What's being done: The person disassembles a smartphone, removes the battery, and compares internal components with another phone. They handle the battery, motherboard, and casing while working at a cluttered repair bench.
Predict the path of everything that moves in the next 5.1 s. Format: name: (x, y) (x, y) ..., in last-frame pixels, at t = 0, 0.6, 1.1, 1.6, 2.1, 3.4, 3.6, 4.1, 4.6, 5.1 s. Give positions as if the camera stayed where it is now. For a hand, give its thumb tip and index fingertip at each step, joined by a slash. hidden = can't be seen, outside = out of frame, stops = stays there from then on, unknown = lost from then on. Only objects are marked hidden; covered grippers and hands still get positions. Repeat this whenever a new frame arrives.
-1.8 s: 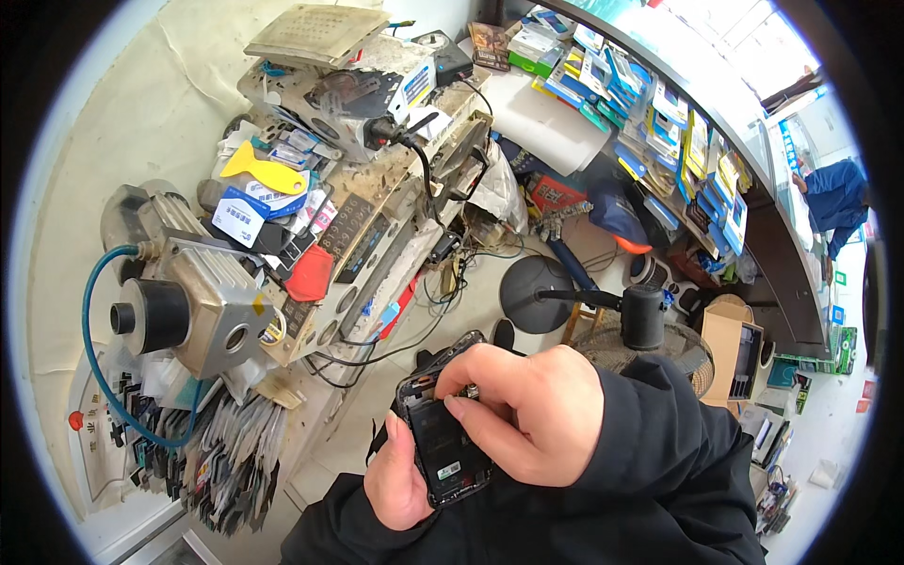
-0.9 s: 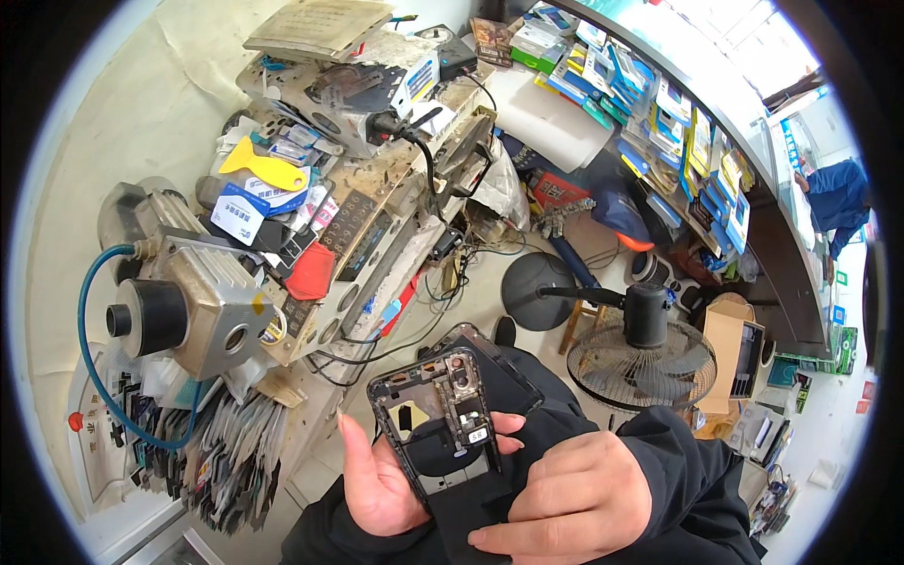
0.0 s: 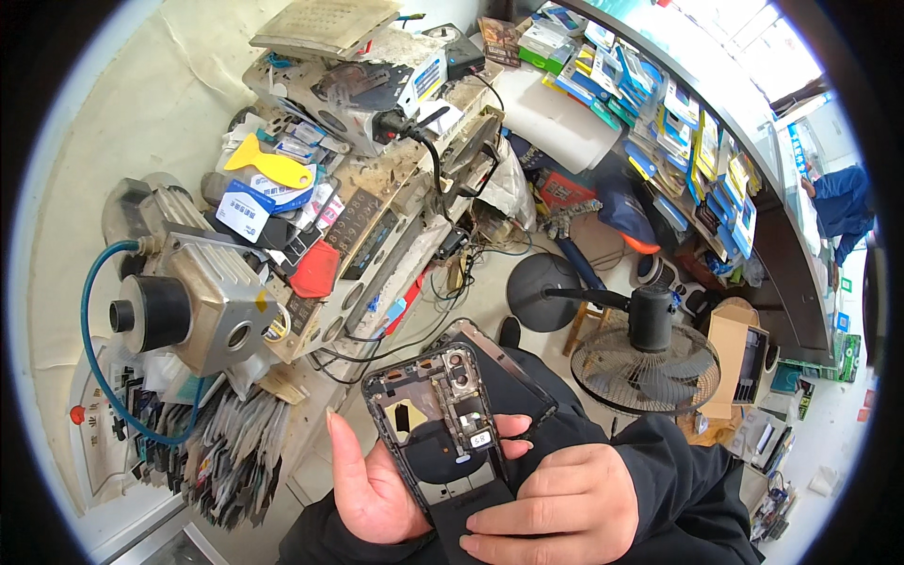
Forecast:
opened smartphone housing with attached screen: (439, 429) (444, 429) (446, 434) (447, 441) (452, 440) (451, 443) (448, 437) (446, 435) (448, 438) (480, 466)
black L-shaped phone battery: (470, 523) (475, 521) (476, 525) (474, 531) (478, 531) (477, 539) (477, 543) (477, 543) (479, 545) (468, 556)
left hand: (301, 411)/(467, 380) (297, 408)/(477, 383) (289, 413)/(482, 386) (288, 416)/(491, 398) (292, 413)/(486, 388) (302, 417)/(483, 386) (299, 420)/(489, 395) (301, 423)/(474, 378) (308, 426)/(469, 377) unknown
right hand: (510, 542)/(483, 540) (511, 543)/(486, 542) (511, 543)/(486, 544) (510, 544)/(487, 549) (515, 548)/(493, 552) (512, 560)/(491, 564) outside outside outside outside

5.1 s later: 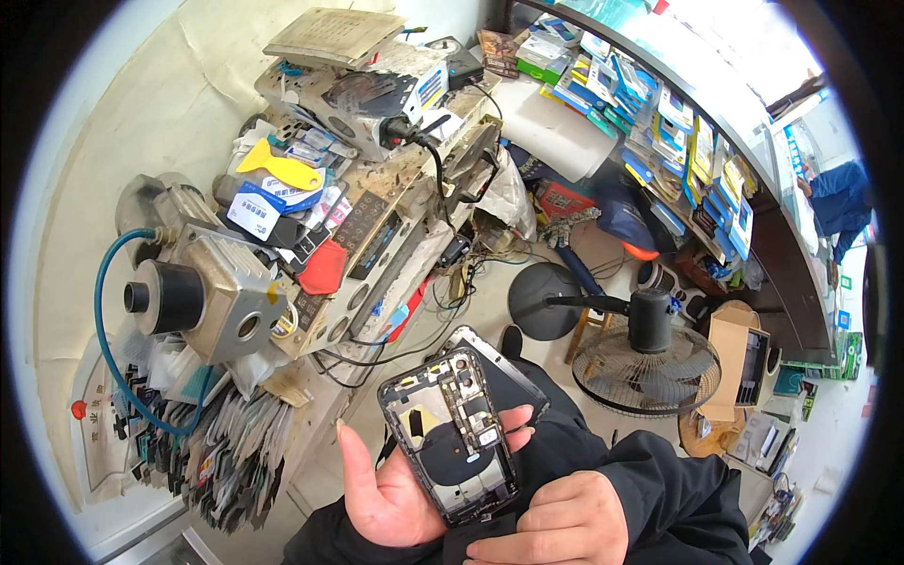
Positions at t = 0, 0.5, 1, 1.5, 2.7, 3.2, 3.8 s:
opened smartphone housing with attached screen: (486, 455) (512, 477) (687, 557) (756, 544) (780, 496) (775, 479) (776, 479)
black L-shaped phone battery: (476, 541) outside outside outside (770, 524) (775, 487) (781, 480)
right hand: outside/(485, 563) outside outside outside (769, 526)/(769, 524) (776, 488)/(774, 488) (781, 482)/(779, 484)

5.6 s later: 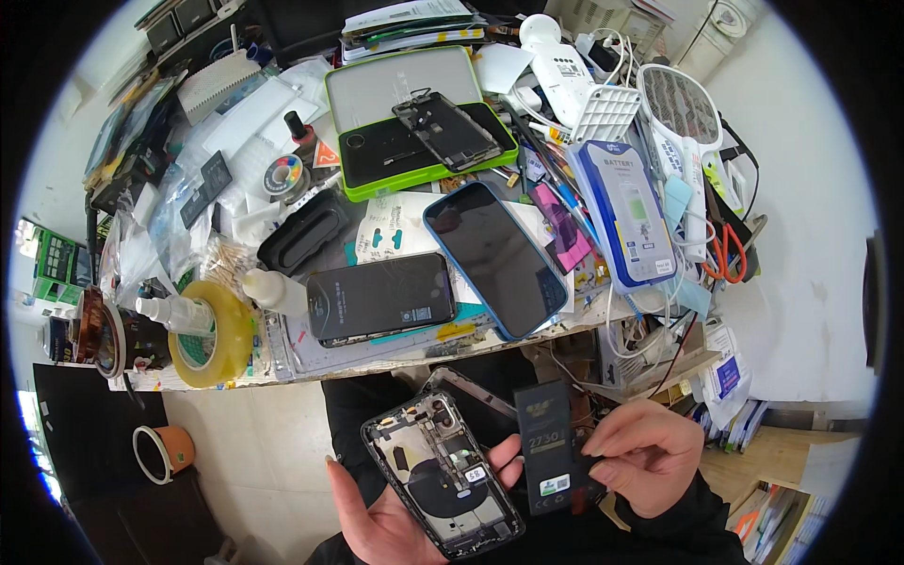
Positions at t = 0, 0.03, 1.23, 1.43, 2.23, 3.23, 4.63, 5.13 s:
opened smartphone housing with attached screen: (442, 475) (440, 475) (412, 468) (412, 467) (405, 458) hidden (400, 466) (400, 470)
black L-shaped phone battery: (548, 449) (542, 455) (504, 441) (501, 440) (489, 434) (488, 435) (482, 389) (464, 431)
left hand: (322, 463)/(449, 406) (320, 463)/(445, 407) (304, 456)/(416, 406) (305, 454)/(415, 407) (305, 443)/(390, 389) unknown
right hand: (588, 474)/(599, 447) (582, 478)/(592, 452) (544, 467)/(546, 444) (541, 466)/(543, 443) (531, 457)/(530, 437) (532, 453)/(531, 436) (533, 391)/(525, 372) (523, 414)/(514, 402)

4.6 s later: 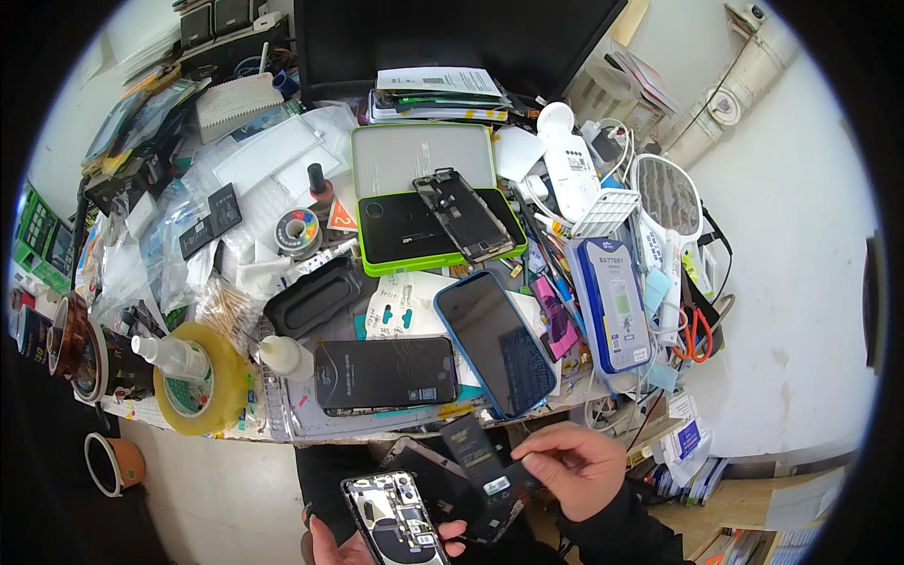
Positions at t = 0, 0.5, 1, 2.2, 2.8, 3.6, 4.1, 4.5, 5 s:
opened smartphone housing with attached screen: (397, 527) (397, 530) (388, 536) (391, 521) (394, 520) (372, 511) (370, 519) (378, 514) (363, 503)
black L-shaped phone battery: (480, 460) (465, 497) (482, 480) (479, 486) (463, 494) (368, 527) (360, 527) (368, 521) (345, 515)
left hand: (303, 514)/(412, 487) (300, 517)/(412, 489) (289, 519)/(403, 495) (286, 511)/(377, 463) (290, 510)/(376, 460) (360, 511)/(399, 476) (361, 526)/(388, 483) (368, 522)/(396, 480) (355, 522)/(393, 487)
right hand: (526, 463)/(520, 447) (518, 483)/(510, 472) (537, 475)/(531, 464) (533, 483)/(535, 468) (518, 492)/(518, 477) (417, 540)/(408, 532) (443, 413)/(395, 347) (438, 416)/(396, 352) (439, 509)/(411, 449)

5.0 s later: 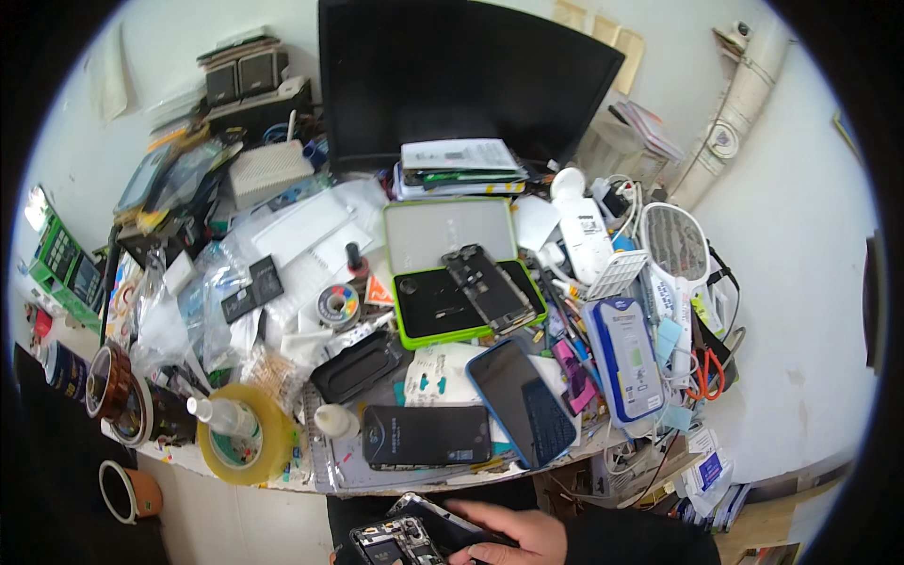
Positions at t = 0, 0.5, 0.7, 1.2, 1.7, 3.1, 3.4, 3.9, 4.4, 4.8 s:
opened smartphone housing with attached screen: (403, 544) (459, 503) (475, 504) (497, 504) (655, 303) hidden hidden hidden hidden hidden
black smartphone with printed screen film: (427, 435) (427, 435) (427, 435) (427, 435) (427, 435) (426, 434) (421, 436) (400, 440) (395, 439) (422, 428)
small white squeeze bottle: (336, 421) (336, 421) (336, 421) (336, 421) (336, 421) (211, 441) (222, 433) stops
left hand: (395, 561)/(428, 530) (397, 514)/(450, 487) (440, 504)/(479, 470) (480, 510)/(496, 478) (418, 526)/(414, 501) (227, 455)/(200, 426) (253, 523)/(219, 505) (377, 476)/(356, 403) (374, 470)/(357, 400) (355, 441)/(356, 413)
right hand: (473, 547)/(448, 497) (522, 516)/(504, 494) (508, 529)/(516, 488) (511, 549)/(535, 475) (663, 330)/(687, 294) (463, 470)/(424, 405) (464, 468)/(424, 408) (462, 443)/(414, 413) (463, 445)/(399, 400) (496, 471)/(470, 435)

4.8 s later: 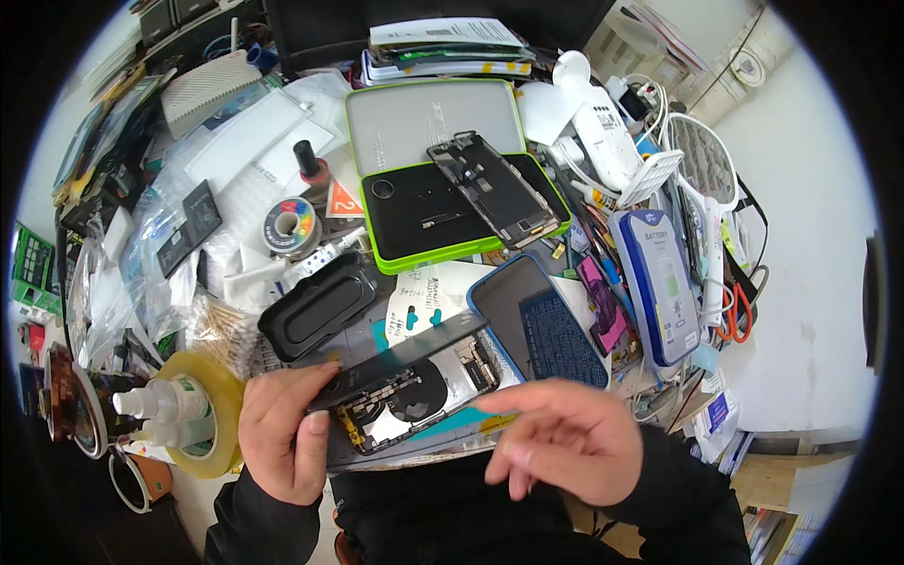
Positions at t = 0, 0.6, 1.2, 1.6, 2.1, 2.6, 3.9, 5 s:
left hand: (326, 414)/(325, 374) (304, 401)/(317, 372) (308, 404)/(315, 371) (307, 404)/(315, 370) (306, 403)/(314, 367) (307, 406)/(313, 368) (310, 410)/(314, 377) (316, 410)/(322, 373)
right hand: (517, 449)/(479, 399) (447, 458)/(420, 395) (433, 461)/(406, 392) (435, 434)/(400, 391) (432, 402)/(401, 401) (441, 418)/(402, 397) (453, 449)/(411, 414) (447, 445)/(414, 416)

